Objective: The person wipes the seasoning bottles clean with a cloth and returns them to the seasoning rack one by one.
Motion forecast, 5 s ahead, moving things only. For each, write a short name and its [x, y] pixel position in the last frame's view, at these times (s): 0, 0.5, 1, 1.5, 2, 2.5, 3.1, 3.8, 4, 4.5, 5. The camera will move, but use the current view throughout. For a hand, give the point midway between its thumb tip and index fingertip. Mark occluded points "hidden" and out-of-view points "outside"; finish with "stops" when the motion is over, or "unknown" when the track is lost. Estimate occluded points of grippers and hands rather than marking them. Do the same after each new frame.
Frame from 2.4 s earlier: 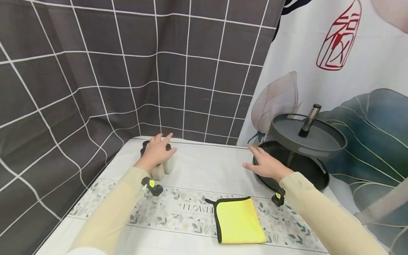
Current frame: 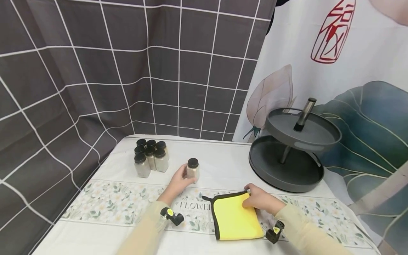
yellow cloth with black trim: [236, 216] [239, 192] [212, 166] [205, 175] [201, 174] [200, 174] [198, 174] [200, 174] [201, 176] [202, 174] [205, 184]
right hand: [247, 200] [245, 178] [218, 155] [201, 162] [195, 166] [196, 168] [193, 162] [197, 161] [200, 164] [200, 162] [209, 172]

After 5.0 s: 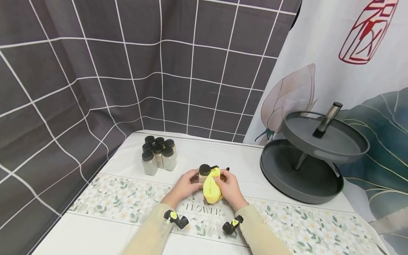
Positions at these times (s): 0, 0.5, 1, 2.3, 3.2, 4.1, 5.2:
yellow cloth with black trim: [212, 187] [212, 188] [211, 187] [222, 182] [212, 189] [211, 188] [222, 180]
right hand: [217, 175] [217, 177] [218, 176] [231, 171] [218, 177] [219, 177] [232, 172]

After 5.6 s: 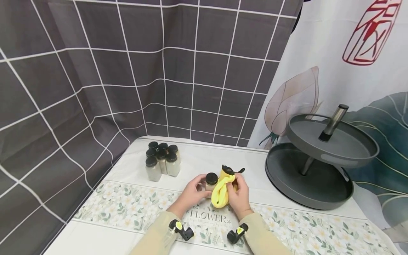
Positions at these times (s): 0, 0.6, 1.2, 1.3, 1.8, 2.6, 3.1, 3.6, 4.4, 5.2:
black-capped seasoning bottle with beige powder: [211, 184] [209, 182] [210, 183] [210, 182] [211, 186] [209, 182] [206, 179] [203, 177] stops
yellow cloth with black trim: [222, 190] [216, 194] [217, 193] [217, 194] [228, 184] [215, 196] [215, 196] [215, 196] [219, 194] [220, 193]
left hand: [214, 185] [212, 185] [213, 184] [213, 184] [211, 185] [213, 184] [212, 182] [207, 178] stops
right hand: [229, 180] [223, 183] [224, 182] [223, 182] [238, 176] [223, 185] [222, 186] [220, 188] [223, 184] [224, 182]

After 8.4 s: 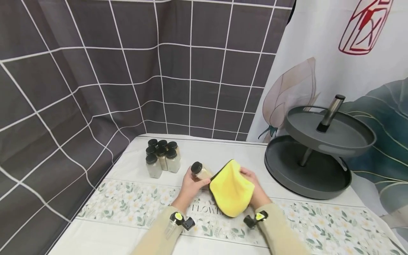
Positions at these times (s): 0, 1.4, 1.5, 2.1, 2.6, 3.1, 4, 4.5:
black-capped seasoning bottle with beige powder: [201, 172] [208, 173] [208, 173] [271, 151] [282, 154] [277, 153] [299, 175] [311, 180]
left hand: [207, 173] [212, 177] stops

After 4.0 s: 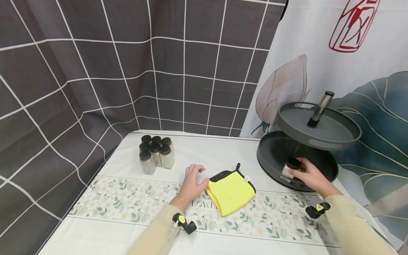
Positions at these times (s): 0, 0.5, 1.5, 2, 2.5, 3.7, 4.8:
black-capped seasoning bottle with beige powder: [290, 169] [302, 174] stops
black-capped seasoning bottle with grayish powder: [147, 162] [147, 162] [147, 162] [152, 166] [193, 171] [204, 177] [203, 180]
yellow cloth with black trim: [230, 192] [230, 192] [230, 192] [230, 192] [229, 194] [223, 177] [220, 182]
left hand: [209, 175] [208, 174] [146, 160] [154, 167] [193, 172] [213, 175] [212, 176]
right hand: [296, 164] [306, 170] [281, 168] [251, 175] [218, 184] [219, 164] [215, 167]

